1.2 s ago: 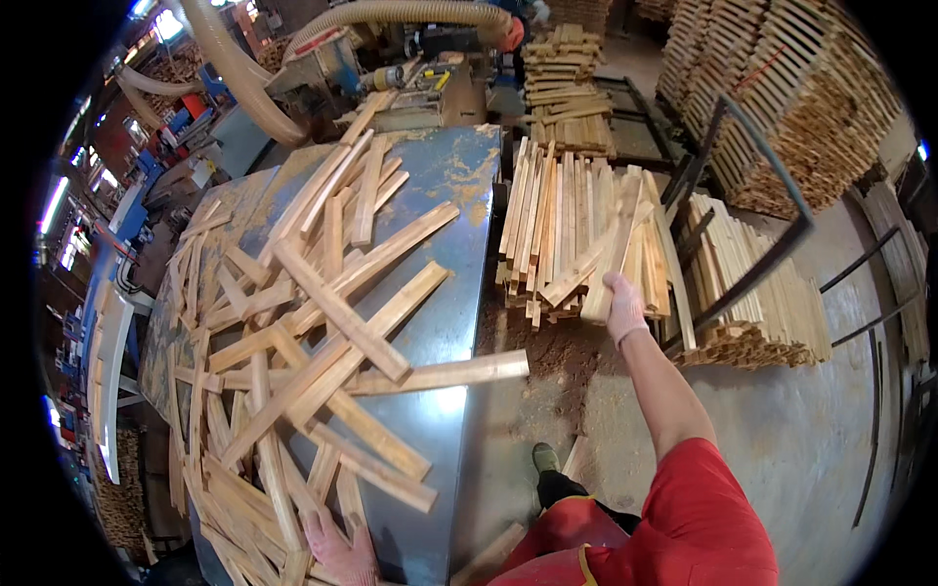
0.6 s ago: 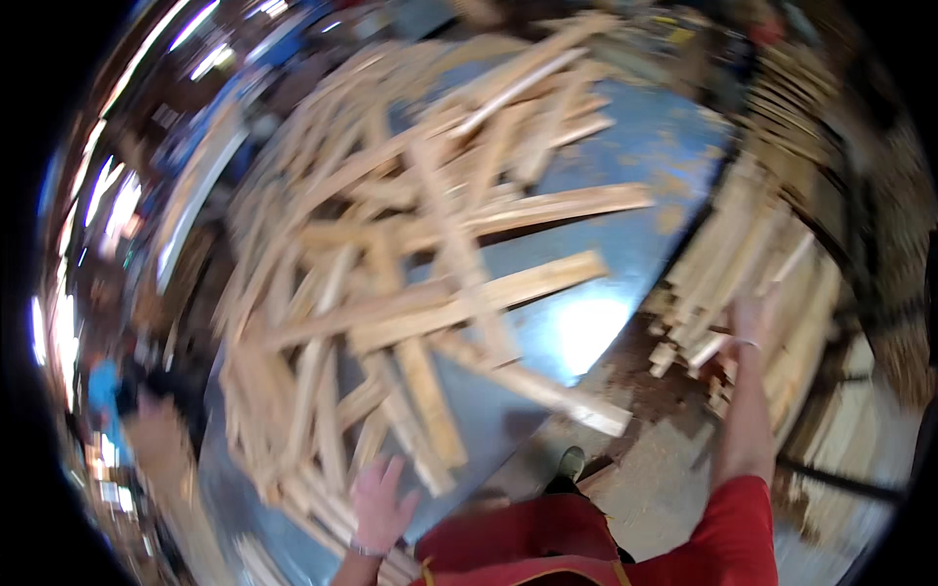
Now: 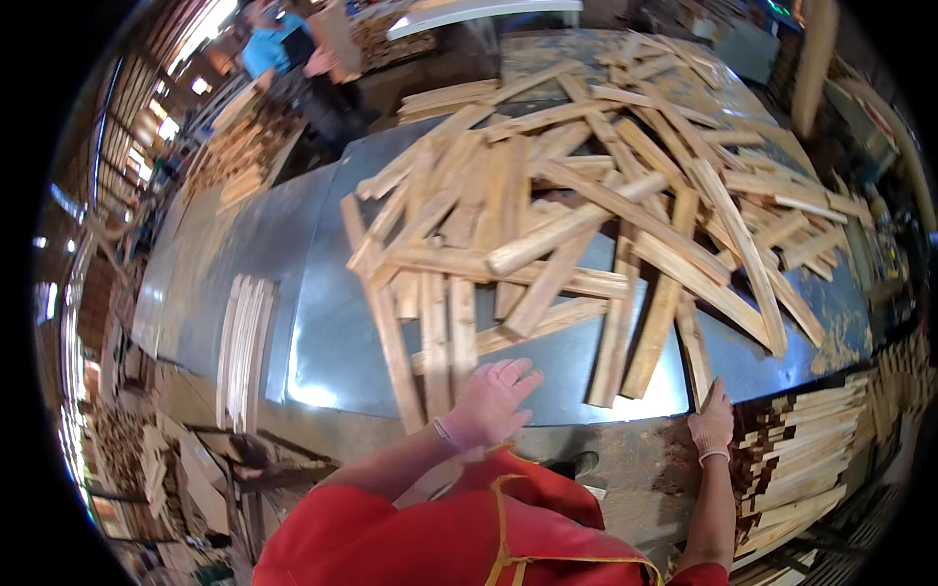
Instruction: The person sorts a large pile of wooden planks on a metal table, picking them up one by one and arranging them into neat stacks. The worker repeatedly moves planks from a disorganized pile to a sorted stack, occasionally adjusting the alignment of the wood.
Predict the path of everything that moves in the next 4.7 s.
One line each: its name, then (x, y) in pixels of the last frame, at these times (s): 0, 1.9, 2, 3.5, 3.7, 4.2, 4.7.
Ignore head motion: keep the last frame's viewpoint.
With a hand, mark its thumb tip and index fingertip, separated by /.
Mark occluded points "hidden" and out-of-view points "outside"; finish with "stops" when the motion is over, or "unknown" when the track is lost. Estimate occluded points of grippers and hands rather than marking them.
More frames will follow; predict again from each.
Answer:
pale wooden plank: hidden (399, 312) (379, 294) (261, 337) stops
long wooden plank: hidden hidden hidden (468, 211) (468, 211) (533, 222) (349, 249)
left hand: (526, 416)/(535, 376) (231, 389)/(226, 378) (232, 393)/(227, 383) (281, 385)/(270, 370) (273, 380)/(259, 355) (307, 410)/(300, 381) (319, 364)/(318, 343)
right hand: (695, 415)/(715, 380) (400, 363)/(422, 327) (388, 362)/(411, 327) (307, 357)/(318, 344) (476, 280)/(505, 261) (522, 195)/(568, 179) (361, 306)/(393, 268)

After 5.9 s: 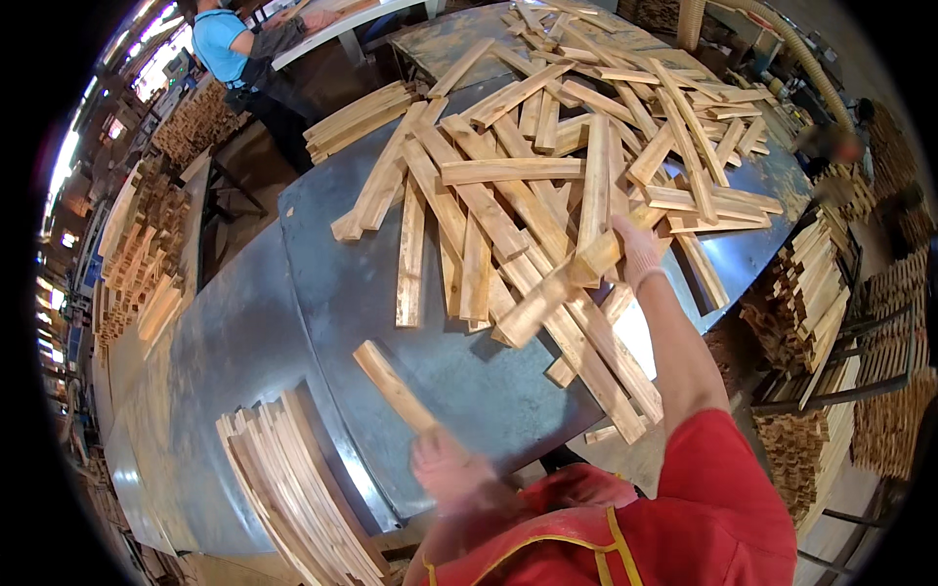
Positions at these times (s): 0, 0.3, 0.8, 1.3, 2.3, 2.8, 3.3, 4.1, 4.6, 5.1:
light wooden plank: (425, 420) (370, 453) (367, 448) (319, 465) hidden hidden hidden hidden hidden hidden
yellowish wooden plank: (619, 242) (551, 324) (380, 442) (332, 460) (338, 476) hidden hidden hidden hidden hidden
pale wooden plank: hidden hidden (557, 229) (584, 209) (342, 445) (338, 479) (338, 479) hidden hidden hidden
light wooden plank: hidden hidden hidden hidden (524, 363) (355, 474) (351, 471) (351, 471) hidden hidden
light wooden plank: hidden hidden hidden (471, 188) (471, 188) (471, 188) (445, 219) (385, 416) (356, 461) (356, 461)
tan wooden plank: hidden hidden hidden hidden hidden hidden hidden (432, 393) (361, 448) (378, 449)
tan wooden plank: hidden hidden hidden hidden hidden hidden hidden (442, 254) (442, 253) (427, 364)
left hand: (477, 457)/(444, 430) (402, 495)/(395, 469) (412, 480)/(373, 460) (377, 495)/(339, 474) (393, 516)/(363, 496) (394, 520)/(359, 506) (457, 470)/(420, 446) (430, 492)/(413, 475) (421, 505)/(382, 487) (472, 452)/(424, 431)
right hand: (613, 216)/(616, 221) (520, 387)/(540, 348) (437, 537)/(425, 508) (582, 232)/(613, 207) (522, 384)/(529, 331) (358, 468)/(363, 457) (467, 277)/(479, 243) (478, 496)/(480, 466) (453, 344)/(453, 325) (484, 258)/(482, 267)

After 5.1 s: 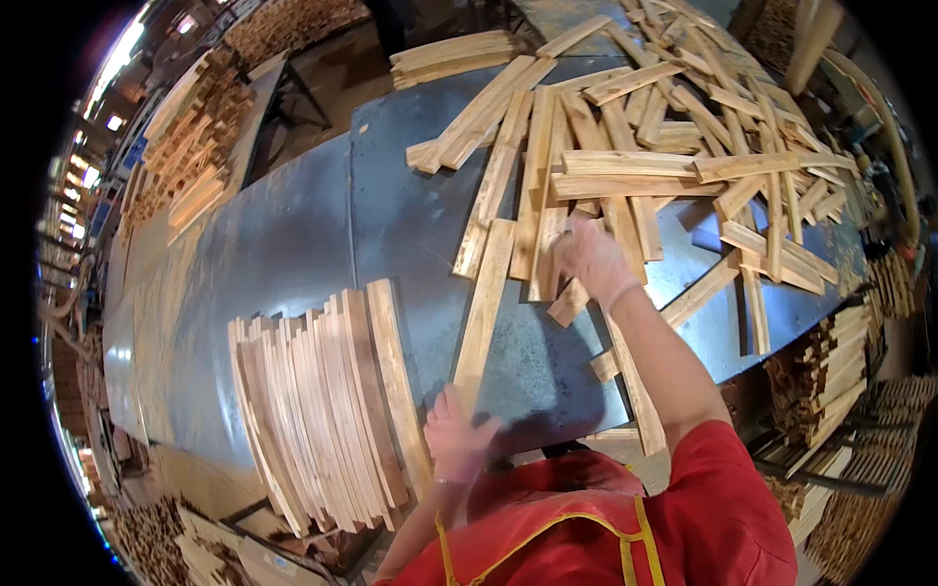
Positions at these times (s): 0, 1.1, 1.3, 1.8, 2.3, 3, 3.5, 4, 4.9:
tan wooden plank: (481, 319) (403, 384) (379, 386) (377, 378) hidden hidden hidden hidden hidden
light wooden plank: hidden (453, 402) (394, 390) (393, 386) (393, 386) hidden hidden hidden hidden
knotty wooden plank: hidden (509, 319) (509, 319) (531, 297) (459, 330) (410, 411) (410, 411) hidden hidden
golden brown wooden plank: hidden (655, 299) (655, 299) (655, 299) (649, 304) (420, 400) (414, 410) (414, 410) hidden
curved wooden plank: hidden hidden hidden hidden hidden (304, 449) (285, 422) (280, 398) (294, 427)
long pale wooden plank: hidden hidden hidden (626, 380) (626, 380) (626, 380) (626, 380) (639, 346) (421, 389)
bundle of wooden planks: hidden hidden hidden hidden hidden (386, 404) (386, 404) (386, 404) (413, 390)
left hand: (492, 420)/(451, 384) (445, 482)/(439, 459) (435, 486)/(412, 457) (435, 474)/(408, 447) (459, 437)/(436, 405) (359, 510)/(352, 511) (285, 520)/(302, 506) (307, 476)/(291, 455) (426, 526)/(436, 522)
right hand: (574, 234)/(569, 242) (465, 434)/(480, 398) (429, 446)/(435, 407) (511, 300)/(519, 296) (654, 273)/(674, 262) (435, 393)/(446, 362) (567, 368)/(586, 337) (652, 347)/(653, 330) (449, 372)/(466, 338)

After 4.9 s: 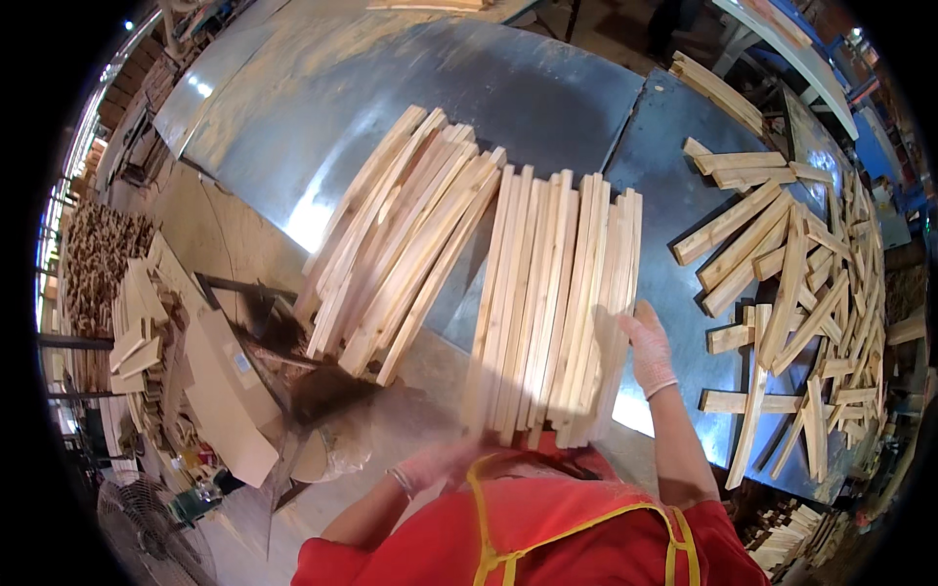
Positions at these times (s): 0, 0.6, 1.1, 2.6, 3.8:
long pale wooden plank: (619, 315) (638, 306) hidden hidden hidden
bundle of wooden planks: (554, 308) (548, 306) (622, 92) (489, 270) (493, 274)
brownish wooden plank: hidden hidden hidden (834, 390) (807, 406)
left hand: (474, 440)/(476, 440) (517, 285)/(494, 269) (547, 170)/(525, 119) (352, 255)/(331, 220) (538, 343)/(543, 300)
right hand: (620, 317)/(633, 302) (609, 292)/(618, 283) (741, 231)/(768, 187) (532, 340)/(550, 303) (750, 423)/(763, 436)

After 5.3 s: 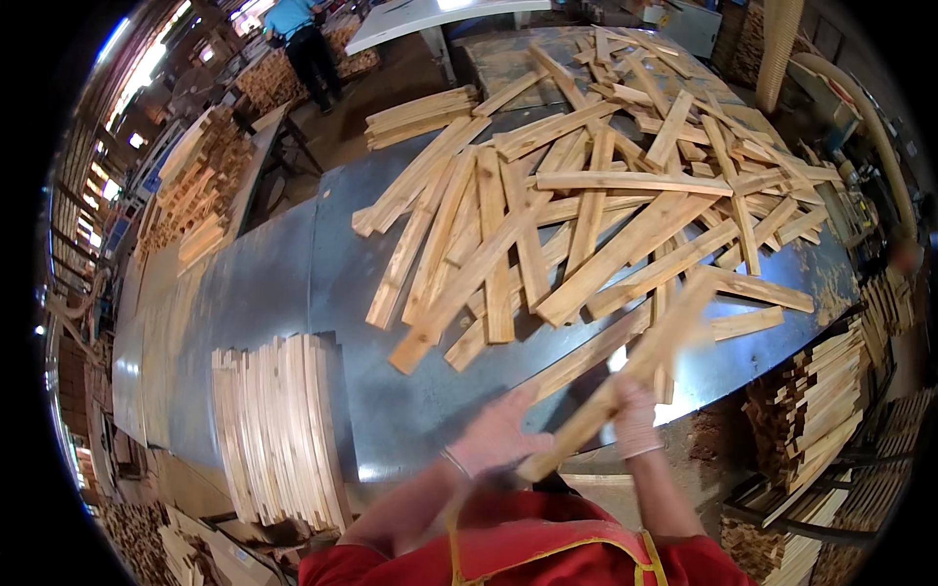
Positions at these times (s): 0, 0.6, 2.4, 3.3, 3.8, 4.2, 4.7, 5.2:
light wooden plank: (579, 362) (322, 412) hidden hidden hidden hidden hidden hidden
tan wooden plank: (623, 378) (321, 413) (316, 426) hidden hidden hidden hidden hidden
knotty wooden plank: (495, 246) (491, 292) (337, 431) (337, 431) hidden hidden hidden hidden
light wooden plank: hidden hidden (429, 336) (375, 318) (369, 384) (331, 429) (331, 429) hidden
tan wooden plank: hidden hidden (495, 244) (495, 244) (445, 249) (338, 336) (367, 398) (353, 412)
brownish wooden plank: hidden hidden (395, 356) (395, 356) (395, 356) (395, 356) (389, 371) (365, 400)
left hand: (543, 430)/(525, 381) (352, 448)/(326, 426) (461, 437)/(453, 410) (406, 450)/(373, 424) (391, 458)/(384, 443) (419, 424)/(382, 400) (381, 461)/(354, 439) (384, 469)/(359, 442)
right hand: (617, 379)/(621, 364) (510, 396)/(524, 373) (460, 461)/(453, 441) (430, 365)/(442, 327) (463, 295)/(457, 253) (395, 390)/(387, 338) (405, 425)/(395, 380) (387, 411)/(379, 380)

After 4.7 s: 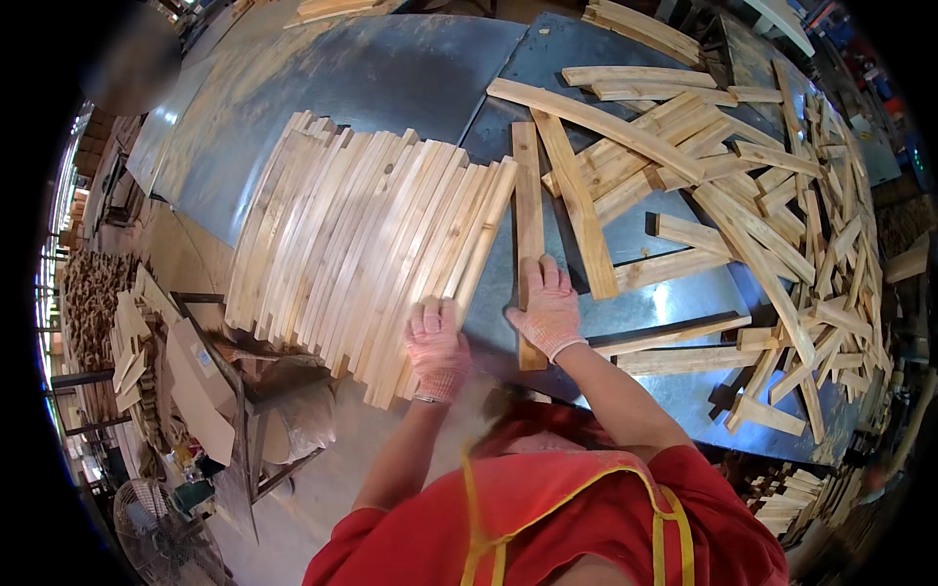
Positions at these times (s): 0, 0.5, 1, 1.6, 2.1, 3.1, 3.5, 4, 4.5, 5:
brownish wooden plank: (529, 246) (484, 261) (466, 295) (466, 295) hidden hidden hidden hidden hidden hidden
yellowish wooden plank: (576, 202) (576, 202) (534, 236) (521, 283) (484, 280) hidden hidden hidden hidden hidden
long curved wooden plank: (601, 125) (601, 125) (601, 125) (550, 265) (513, 267) (523, 273) stops
pale wooden plank: hidden (734, 288) (734, 288) (734, 288) (734, 288) (628, 332) (550, 306) (501, 312) hidden hidden
brown wooden plank: (660, 335) (660, 335) (660, 335) (660, 335) (660, 335) (660, 335) (644, 351) (659, 324) (427, 252) (440, 283)
long pale wooden plank: hidden hidden hidden (727, 361) (727, 361) (727, 361) (727, 361) (738, 355) (524, 302) (534, 331)
left hand: (459, 336)/(446, 297) (460, 346)/(454, 305) (534, 345)/(498, 298) (500, 377)/(488, 350) (463, 381)/(458, 349) (515, 354)/(492, 310) (504, 375)/(502, 337) (586, 377)/(583, 354) (404, 342)/(399, 332) (556, 347)/(567, 312)
right hand: (515, 311)/(535, 260) (523, 292)/(538, 255) (624, 194)/(635, 163) (526, 353)/(552, 318) (679, 284)/(700, 254) (617, 330)/(610, 328) (691, 335)/(708, 316) (729, 366)/(743, 335) (507, 348)/(519, 329) (776, 377)/(800, 376)

